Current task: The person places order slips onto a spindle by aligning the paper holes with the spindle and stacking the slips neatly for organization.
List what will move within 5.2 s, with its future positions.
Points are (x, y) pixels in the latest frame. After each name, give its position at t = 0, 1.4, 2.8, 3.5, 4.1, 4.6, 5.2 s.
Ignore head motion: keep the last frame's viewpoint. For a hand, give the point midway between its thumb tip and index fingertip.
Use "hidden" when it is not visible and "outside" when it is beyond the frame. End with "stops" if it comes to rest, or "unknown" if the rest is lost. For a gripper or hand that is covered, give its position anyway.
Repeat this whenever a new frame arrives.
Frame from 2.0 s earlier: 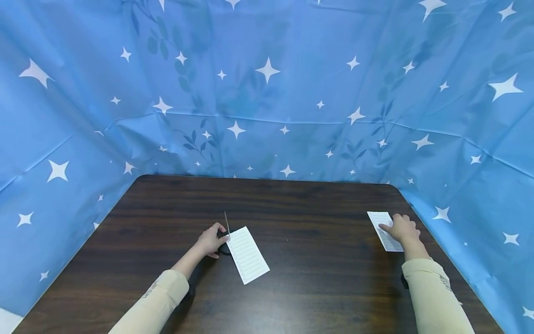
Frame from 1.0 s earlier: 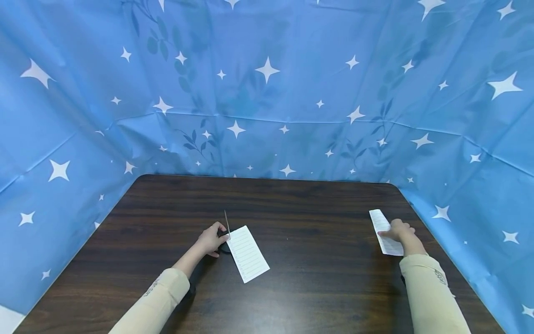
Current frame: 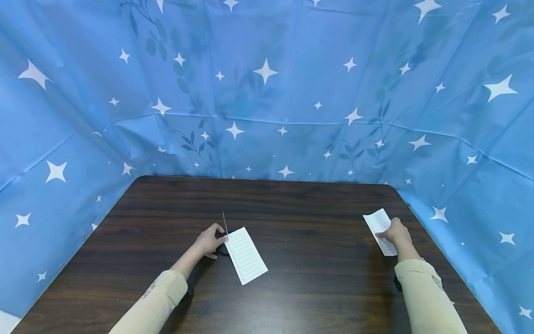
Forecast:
white lined order slip: (381, 232) (369, 229) (328, 223) (306, 228) (284, 232) (271, 231) (252, 230)
left hand: (228, 237) (227, 237) (227, 236) (228, 236) (228, 236) (226, 236) (223, 223)
right hand: (392, 231) (381, 225) (335, 218) (312, 224) (289, 227) (277, 225) (257, 224)

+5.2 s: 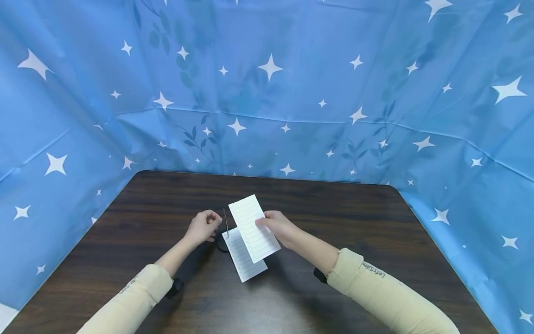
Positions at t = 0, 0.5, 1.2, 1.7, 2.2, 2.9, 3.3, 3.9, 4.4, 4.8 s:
white lined order slip: (254, 228) (244, 225) (242, 224) (243, 224) (242, 224) (241, 225) (243, 228) (243, 234) (244, 239) (243, 244)
left hand: (224, 221) (222, 203) (229, 206) (230, 207) (229, 206) (227, 206) (227, 210) (228, 219) (227, 222) (227, 225)
right hand: (259, 223) (250, 220) (248, 219) (248, 220) (247, 220) (247, 223) (248, 225) (249, 233) (256, 238) (257, 241)

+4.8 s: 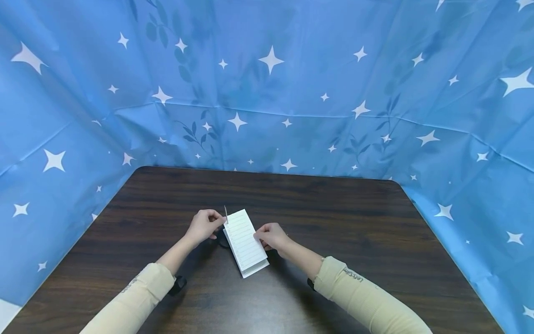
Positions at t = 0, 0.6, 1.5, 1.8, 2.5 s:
left hand: (228, 221) (228, 227) (228, 232) stops
right hand: (258, 238) (260, 243) (260, 246) stops

